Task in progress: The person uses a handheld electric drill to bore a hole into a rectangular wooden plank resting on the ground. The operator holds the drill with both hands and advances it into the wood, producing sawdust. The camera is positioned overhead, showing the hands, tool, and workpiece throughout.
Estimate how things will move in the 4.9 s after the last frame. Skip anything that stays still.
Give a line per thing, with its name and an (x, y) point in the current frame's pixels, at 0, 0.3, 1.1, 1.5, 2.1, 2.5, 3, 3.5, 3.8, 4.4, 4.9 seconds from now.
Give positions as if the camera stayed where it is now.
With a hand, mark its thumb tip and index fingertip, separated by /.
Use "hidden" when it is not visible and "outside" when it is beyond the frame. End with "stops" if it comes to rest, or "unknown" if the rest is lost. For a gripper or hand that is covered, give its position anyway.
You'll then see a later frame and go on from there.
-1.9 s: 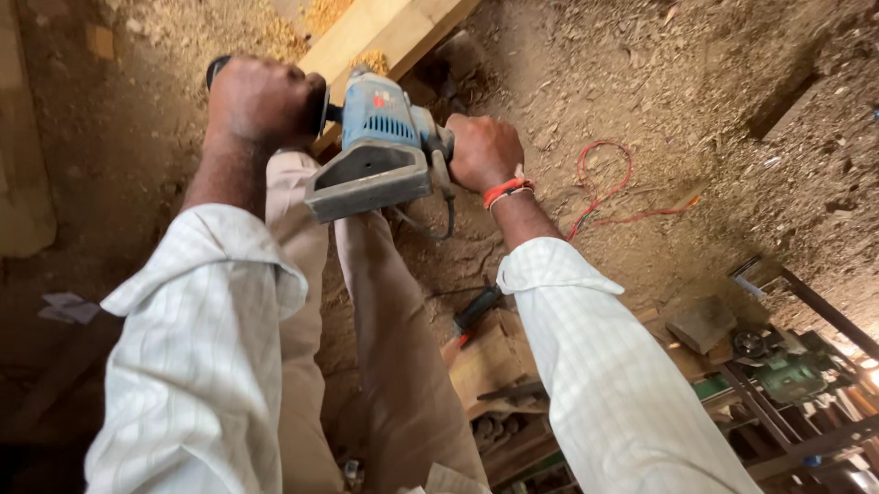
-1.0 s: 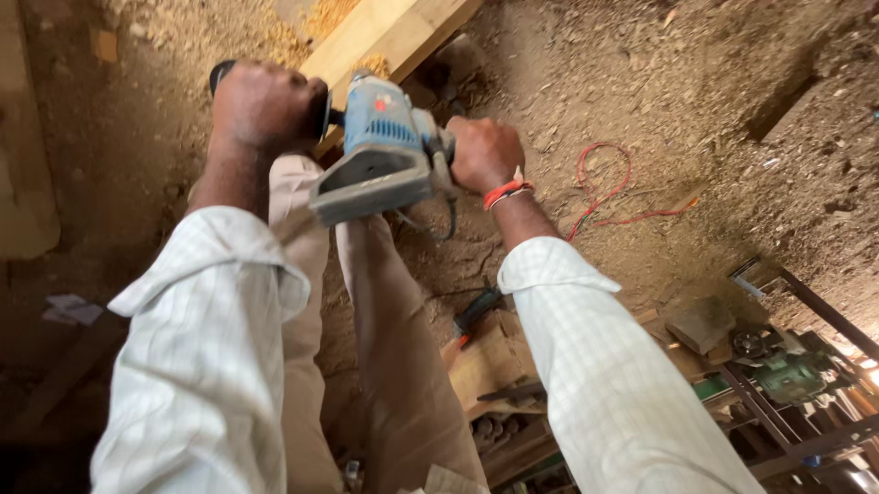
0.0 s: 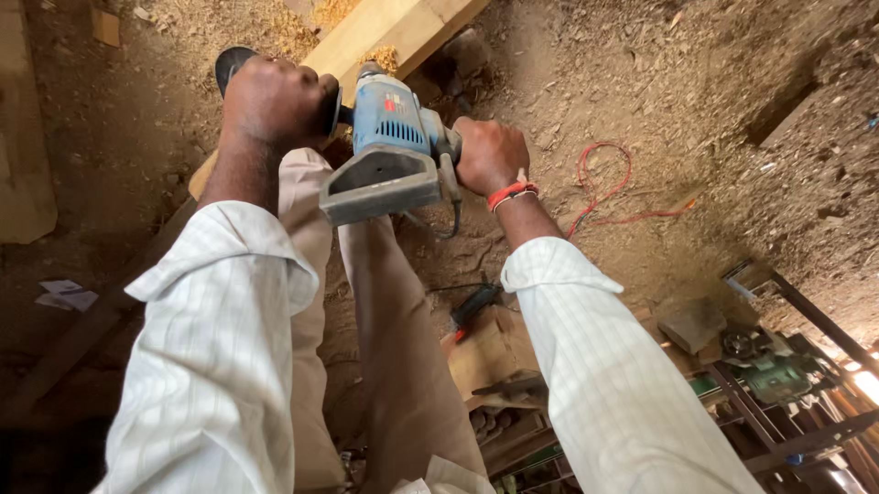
left hand: (330, 118)/(311, 99) (323, 106)/(315, 88) (318, 114)/(307, 90) (327, 109)/(312, 89) (319, 118)/(309, 89) (323, 125)/(312, 83) (323, 92)/(315, 89) (319, 126)/(317, 95) (316, 111)/(316, 94) (325, 99)/(310, 87) (332, 124)/(316, 98)
right hand: (445, 153)/(460, 146) (451, 146)/(461, 140) (451, 138)/(463, 135) (455, 135)/(466, 138) (456, 136)/(463, 134) (453, 133)/(470, 128) (445, 156)/(460, 150) (448, 137)/(465, 130) (453, 137)/(464, 136) (446, 138)/(466, 144) (449, 130)/(468, 123)

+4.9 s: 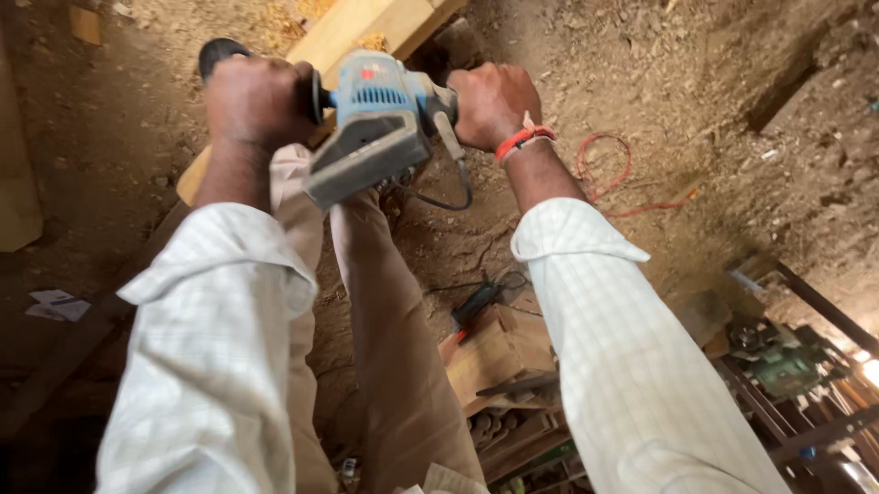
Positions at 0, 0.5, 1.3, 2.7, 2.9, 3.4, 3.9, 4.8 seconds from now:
left hand: (319, 107)/(301, 80) (302, 79)/(288, 81) (314, 85)/(295, 70) (310, 102)/(296, 79) (304, 82)/(290, 71) (301, 80)/(289, 75) (303, 83)/(287, 72) (300, 65)/(294, 61)
right hand: (442, 111)/(462, 103) (451, 118)/(457, 116) (445, 107)/(461, 102) (451, 119)/(462, 121) (443, 119)/(459, 118) (438, 108)/(459, 100) (445, 109)/(461, 104) (441, 117)/(452, 119)

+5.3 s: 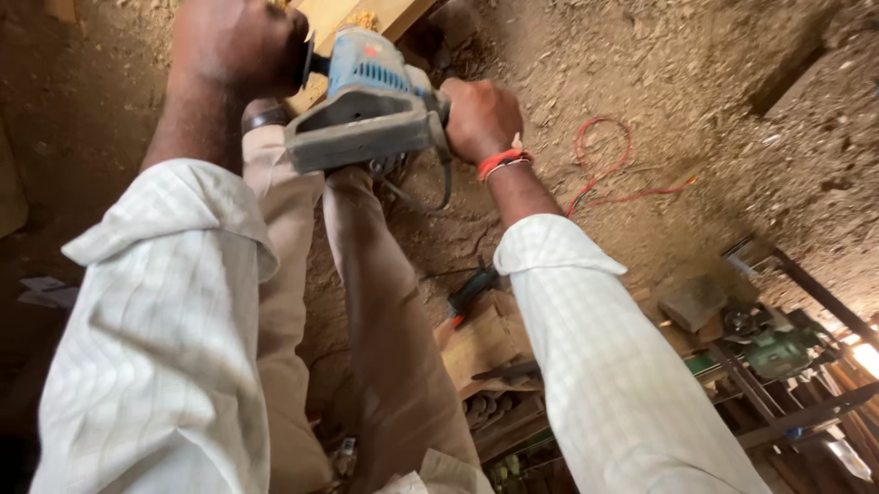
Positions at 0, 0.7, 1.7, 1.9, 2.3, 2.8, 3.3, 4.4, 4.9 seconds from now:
blue and grey electric drill: (369, 77) (364, 88) (363, 81) (368, 66) (357, 85) (362, 93) (365, 98) (379, 116) (385, 121)
left hand: (285, 42)/(274, 45) (290, 68)/(271, 52) (294, 28)/(279, 32) (288, 47)/(293, 24) (289, 78)/(274, 58) (296, 105)/(272, 91) (327, 127)/(299, 119) (320, 148)/(306, 139) (336, 170)/(314, 153)
right hand: (431, 109)/(442, 113) (436, 106)/(445, 107) (430, 111)/(434, 116) (432, 102)/(438, 112) (431, 98)/(445, 93) (428, 109)/(448, 98) (458, 95)/(463, 80) (458, 81)/(463, 62) (461, 102)/(465, 87)

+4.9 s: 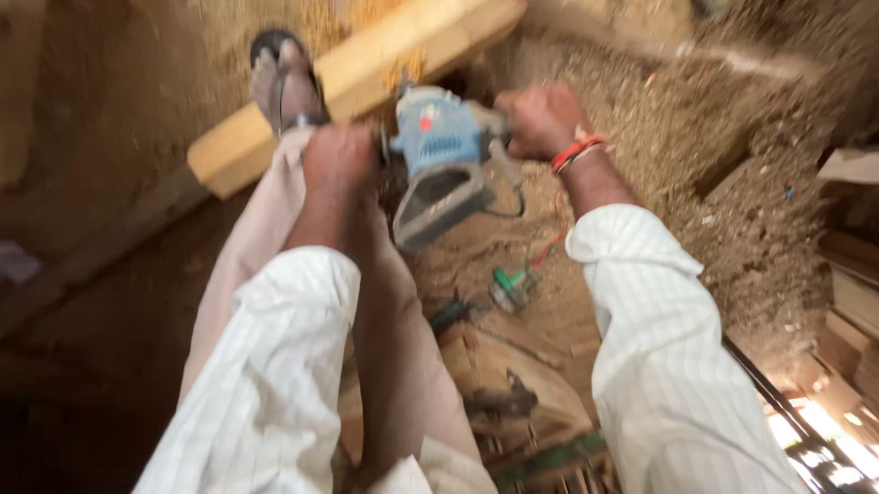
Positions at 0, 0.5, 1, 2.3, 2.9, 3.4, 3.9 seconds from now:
blue and grey electric drill: (438, 139) (470, 192) (455, 299) (404, 232) (387, 139) (391, 128) (396, 105)
left hand: (384, 173)/(369, 155) (404, 204)/(397, 195) (394, 285)/(389, 275) (345, 206)/(355, 205) (334, 121)/(336, 115) (331, 113)/(335, 106) (339, 73)/(342, 75)
right hand: (504, 134)/(509, 123) (531, 185)/(525, 169) (514, 298)/(509, 281) (466, 224)/(466, 211) (453, 142)/(448, 126) (460, 130)/(458, 116) (464, 118)/(462, 104)

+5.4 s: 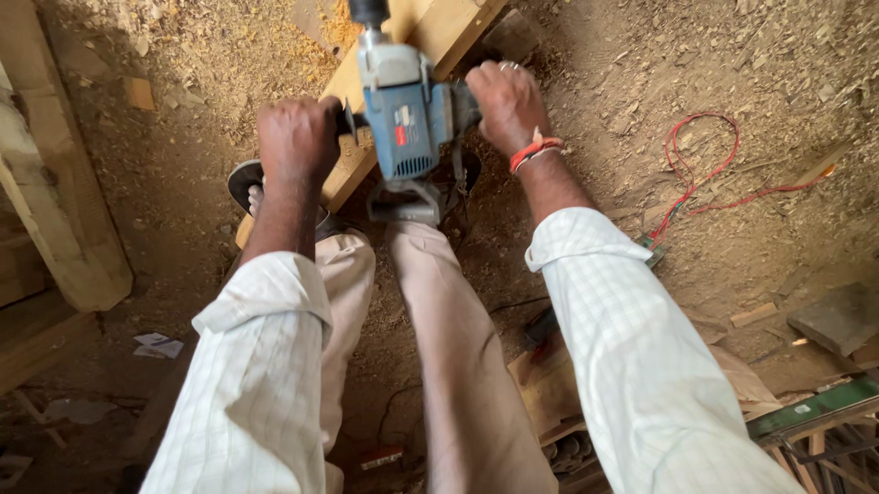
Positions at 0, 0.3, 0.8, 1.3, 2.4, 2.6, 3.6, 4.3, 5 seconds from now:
blue and grey electric drill: (401, 125) (401, 118) (396, 139) (393, 140) (384, 141) (397, 126) (384, 203) (448, 262) (466, 291)
left hand: (318, 112)/(324, 117) (318, 105)/(324, 111) (316, 133)/(325, 135) (317, 135)/(320, 139) (304, 135)/(312, 137) (310, 125)/(320, 129) (320, 192)/(317, 188) (378, 258)/(371, 250) (374, 282)/(376, 279)
right hand: (494, 93)/(481, 88) (493, 98)/(482, 83) (483, 110)/(471, 99) (480, 115)/(469, 106) (472, 122)/(460, 104) (485, 107)/(472, 89) (476, 166)/(454, 145) (527, 244)/(515, 217) (543, 297)/(529, 264)

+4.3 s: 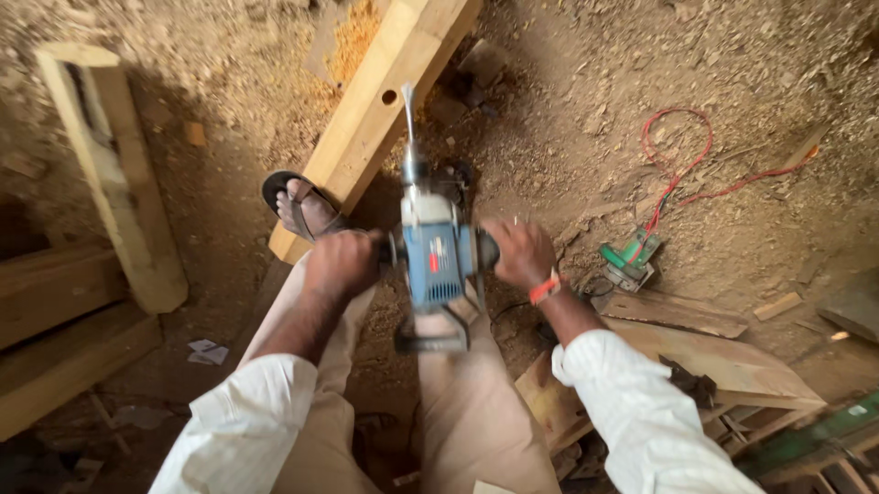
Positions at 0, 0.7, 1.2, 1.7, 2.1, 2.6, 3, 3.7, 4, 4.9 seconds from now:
blue and grey electric drill: (433, 257) (445, 276) (439, 237) (430, 213) (422, 179) (416, 164) (426, 183) stops
left hand: (376, 253)/(371, 247) (371, 267)/(373, 266) (376, 229)/(376, 228) (359, 213)/(356, 196) (362, 179)/(358, 173) (377, 175)/(357, 160) (366, 172)/(361, 171) (368, 170)/(356, 165) (376, 166)/(357, 164) (375, 172)/(357, 164)
right hand: (499, 243)/(486, 220) (511, 283)/(496, 255) (501, 236)/(497, 224) (490, 220)/(496, 212) (488, 191)/(490, 176) (498, 155)/(500, 141) (487, 193)/(494, 183) stops

